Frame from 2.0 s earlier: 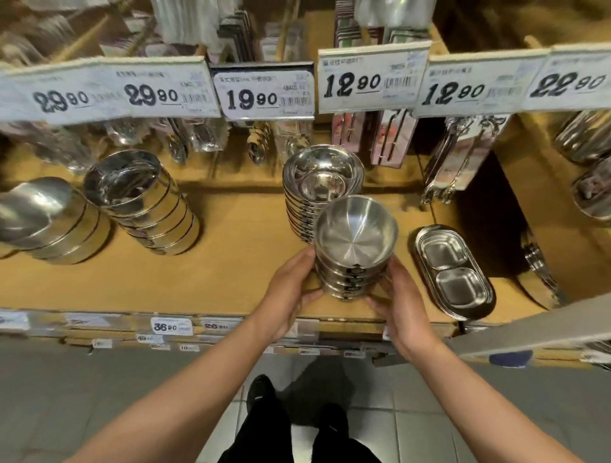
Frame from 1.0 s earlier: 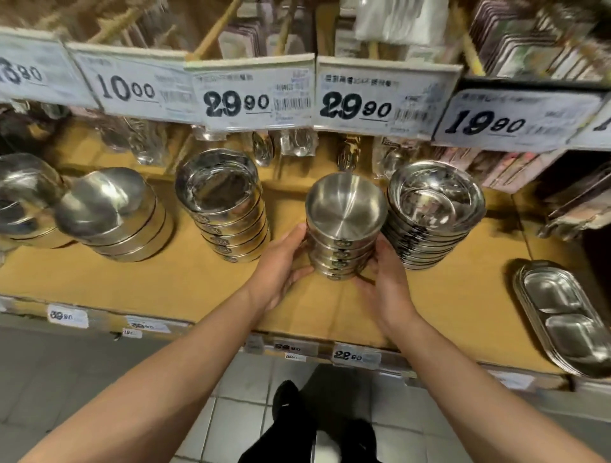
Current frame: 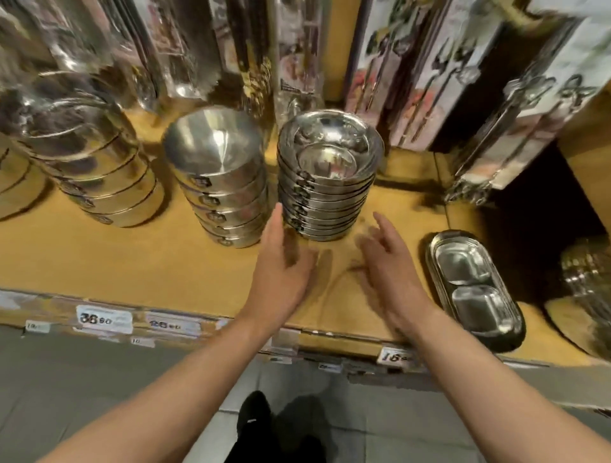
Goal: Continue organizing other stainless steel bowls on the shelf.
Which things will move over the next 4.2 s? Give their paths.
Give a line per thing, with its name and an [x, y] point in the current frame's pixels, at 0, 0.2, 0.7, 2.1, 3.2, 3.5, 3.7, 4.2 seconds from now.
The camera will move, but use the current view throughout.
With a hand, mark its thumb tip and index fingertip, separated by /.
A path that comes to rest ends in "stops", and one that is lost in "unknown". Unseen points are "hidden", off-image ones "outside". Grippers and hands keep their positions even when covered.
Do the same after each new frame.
stack of small brushed steel bowls: [220, 176] [220, 176] [220, 176] [220, 176] [220, 176] [220, 176] [223, 162] [257, 160]
stack of shallow shiny steel dishes: [327, 172] [328, 172] [353, 175] [390, 193] [390, 213] stops
left hand: [318, 241]/[291, 194] [308, 232]/[292, 197] [325, 232]/[316, 209] [349, 236]/[337, 198] [200, 255]/[196, 232] [202, 231]/[179, 182] [217, 216]/[216, 171] [240, 210]/[239, 165]
right hand: [357, 237]/[372, 211] [335, 236]/[351, 186] [363, 232]/[384, 186] [423, 230]/[419, 202] [322, 261]/[323, 238] [259, 217]/[277, 188] [263, 202]/[278, 182] [283, 205]/[291, 180]

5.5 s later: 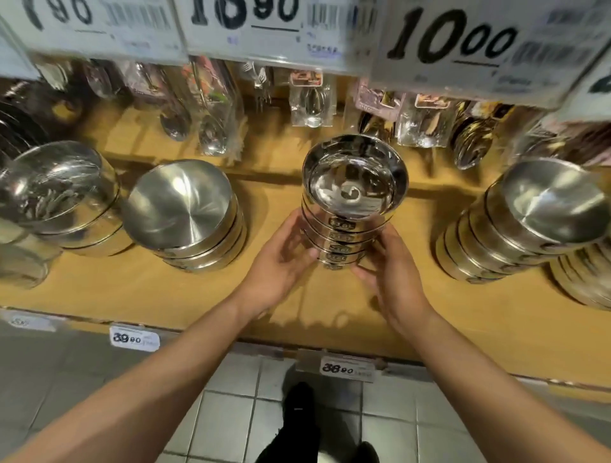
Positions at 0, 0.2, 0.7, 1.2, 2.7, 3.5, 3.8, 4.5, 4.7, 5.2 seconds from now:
stack of three wide brushed steel bowls: [186, 215] [186, 215] [186, 215] [186, 215] [208, 211] [205, 210] stops
short stack of wide polished steel bowls: [67, 199] [67, 199] [67, 199] [67, 199] [67, 199] [67, 199] [67, 199] [67, 199] [67, 199] [68, 186]
left hand: [316, 252]/[310, 210] [322, 253]/[327, 210] [260, 302]/[256, 272] [136, 279]/[121, 244] [167, 242]/[169, 204] [175, 250]/[165, 195] [169, 246]/[165, 186] [82, 279]/[84, 266] [51, 258]/[33, 237] [76, 238]/[53, 199]
right hand: [379, 223]/[361, 211] [387, 222]/[367, 211] [356, 290]/[343, 284] [259, 269]/[262, 249] [246, 214]/[225, 203] [243, 217]/[224, 216] [246, 214]/[246, 188] [164, 272]/[146, 268] [118, 251]/[117, 245] [102, 223]/[108, 187]

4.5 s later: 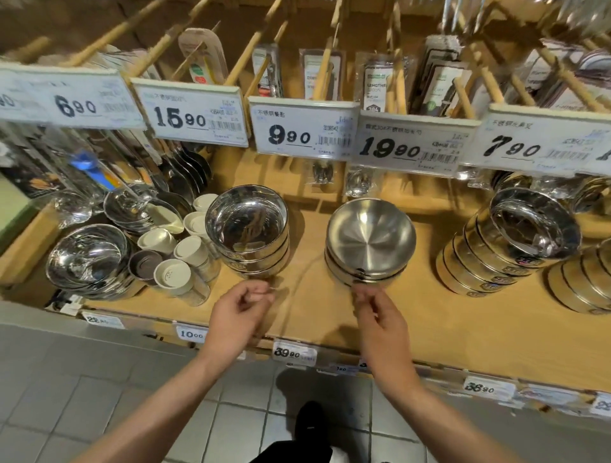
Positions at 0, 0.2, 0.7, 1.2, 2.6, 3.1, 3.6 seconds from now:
short stack of wide polished steel bowls: [249, 230] [249, 230] [257, 220] [263, 221] stops
left hand: [271, 299]/[270, 288] [239, 280]/[226, 261] [252, 263]/[232, 229] [308, 289]/[300, 270] [336, 269]/[329, 219] [337, 271]/[335, 219] [335, 270]/[329, 220]
right hand: [358, 296]/[346, 292] [298, 276]/[294, 271] [277, 251]/[288, 222] [367, 322]/[361, 305] [392, 270]/[402, 228] [394, 273]/[408, 228] [393, 275]/[409, 231]

